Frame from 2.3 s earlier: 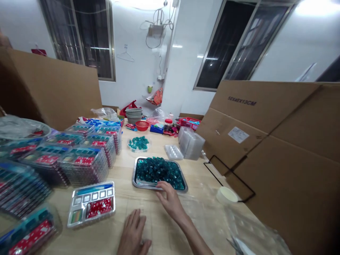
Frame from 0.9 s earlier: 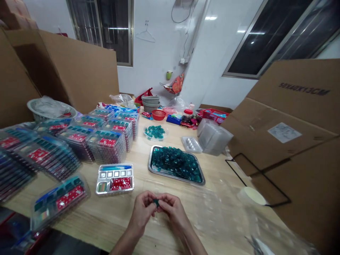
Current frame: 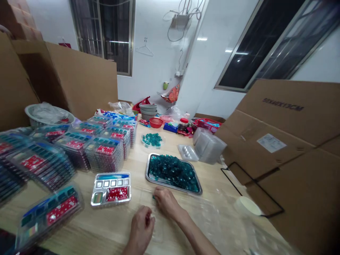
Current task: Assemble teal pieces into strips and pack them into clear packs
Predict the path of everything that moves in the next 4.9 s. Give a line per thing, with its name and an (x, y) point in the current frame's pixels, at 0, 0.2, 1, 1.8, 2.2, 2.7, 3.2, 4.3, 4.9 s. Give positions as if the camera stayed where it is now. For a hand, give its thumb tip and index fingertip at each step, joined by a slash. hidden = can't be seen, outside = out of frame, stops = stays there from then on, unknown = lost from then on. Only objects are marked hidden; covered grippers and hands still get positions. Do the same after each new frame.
teal square piece: hidden hidden (160, 179) (154, 203) stops
teal square piece: hidden hidden hidden hidden hidden (162, 176) (156, 208) (153, 211) (154, 211)
right hand: (158, 196)/(156, 202) (160, 182)/(157, 182) (162, 183)/(159, 179) (158, 204)/(155, 209) (157, 190)/(156, 193) (162, 179)/(159, 175) (160, 213)/(156, 208) (159, 209)/(156, 217) (157, 173)/(154, 174)

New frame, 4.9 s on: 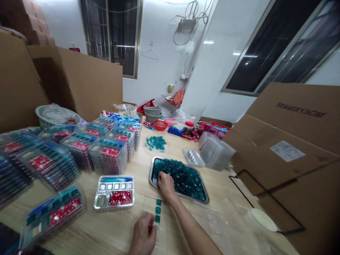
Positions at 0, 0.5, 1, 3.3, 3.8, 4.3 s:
right hand: (161, 177)/(157, 178) (159, 222)/(160, 222) (160, 228)/(156, 232) unknown

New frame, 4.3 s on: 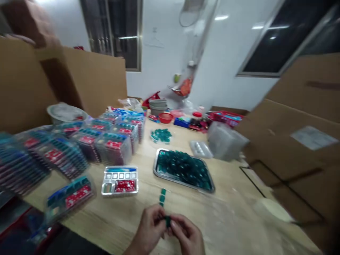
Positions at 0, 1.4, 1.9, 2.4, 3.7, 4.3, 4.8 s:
clear plastic blister cover: (156, 208) (152, 210) (136, 233) (125, 211) (104, 177) (61, 195) (78, 189)
white tray with pen and red pieces: (120, 180) (120, 180) (120, 180) (120, 180) (108, 180) (65, 197) (75, 191)
teal square piece: (163, 191) (163, 191) (154, 221) (145, 200) (125, 166) (83, 180) hidden
teal square piece: (162, 198) (162, 198) (149, 227) (138, 203) (117, 168) (76, 184) hidden
teal square piece: (161, 205) (161, 205) (142, 235) (128, 205) (108, 170) (67, 188) hidden
teal square piece: hidden hidden (138, 243) (122, 208) (102, 173) (62, 192) hidden
teal square piece: (168, 221) (153, 225) (135, 219) (114, 212) (95, 174) (54, 197) hidden
left hand: (172, 223)/(168, 221) (152, 230)/(159, 225) (134, 247)/(135, 246) (108, 215)/(112, 205) (91, 175)/(93, 172) (47, 199)/(51, 199) unknown

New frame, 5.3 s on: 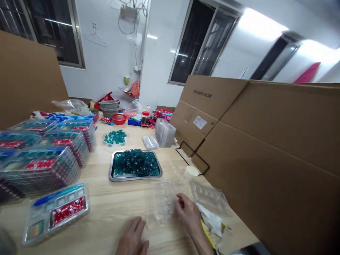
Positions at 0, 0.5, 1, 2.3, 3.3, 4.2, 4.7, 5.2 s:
clear plastic blister cover: (164, 201) (136, 221) (120, 213) (111, 220) (110, 215) (105, 219) stops
teal square piece: hidden hidden hidden (116, 224) (110, 195) stops
teal square piece: hidden hidden hidden hidden (117, 177) (110, 204) (112, 206) (108, 203)
left hand: (142, 237)/(145, 223) (134, 228)/(132, 211) (130, 228)/(127, 214) (122, 219)/(117, 223) (116, 215)/(114, 219) (112, 202)/(113, 206) (113, 209)/(113, 209) (112, 218)/(113, 217)
right hand: (179, 200)/(176, 197) (148, 208)/(142, 203) (145, 169)/(141, 167) (119, 216)/(122, 220) (121, 177)/(118, 179) (117, 200)/(119, 200) (118, 200)/(121, 204) (115, 200)/(116, 208)

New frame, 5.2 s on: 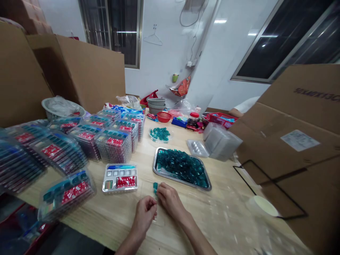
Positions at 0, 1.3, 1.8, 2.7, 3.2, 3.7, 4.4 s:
teal square piece: hidden hidden hidden hidden (181, 166) (164, 195) (161, 208)
left hand: (156, 206)/(156, 205) (156, 204)/(155, 205) (155, 208)/(155, 207) (156, 209)/(155, 208) (158, 205)/(157, 204) (161, 196)/(160, 200) (160, 211)/(159, 205)
right hand: (159, 191)/(159, 199) (164, 168)/(159, 165) (166, 201)/(159, 199) (158, 199)/(157, 208) (183, 167)/(180, 164) (168, 197)/(166, 193) (164, 210)/(162, 206)

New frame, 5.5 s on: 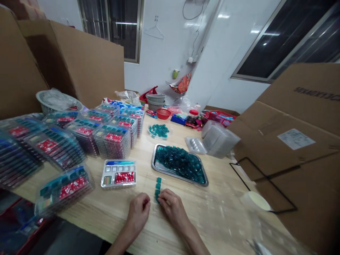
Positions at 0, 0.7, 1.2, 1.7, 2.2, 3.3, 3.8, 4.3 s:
clear plastic blister cover: (152, 195) (153, 195) (153, 195) (153, 194) (152, 195) (146, 203) (131, 219) (133, 215)
teal square piece: (159, 180) (159, 180) (159, 180) (159, 180) (159, 180) (159, 180) (144, 205) (144, 203)
teal square piece: (158, 186) (158, 186) (158, 186) (158, 186) (158, 186) (158, 186) (140, 213) (137, 208)
teal square piece: (157, 192) (157, 192) (157, 192) (157, 192) (157, 192) (157, 192) (137, 221) (131, 212)
teal square piece: (157, 199) (156, 202) (156, 202) (156, 202) (156, 202) (156, 202) (131, 231) (121, 219)
teal square piece: hidden hidden hidden (171, 159) (166, 195) (149, 217) (135, 219) (117, 222)
left hand: (148, 203)/(150, 205) (148, 202)/(149, 207) (148, 202)/(149, 206) (148, 202)/(149, 207) (147, 202)/(149, 206) (144, 215)/(146, 218) unknown
right hand: (159, 197)/(157, 202) (165, 191)/(161, 191) (179, 171)/(176, 171) (172, 162)/(169, 158) (168, 194)/(165, 194) (159, 203)/(154, 202) (154, 201)/(148, 203) (149, 202)/(146, 200)

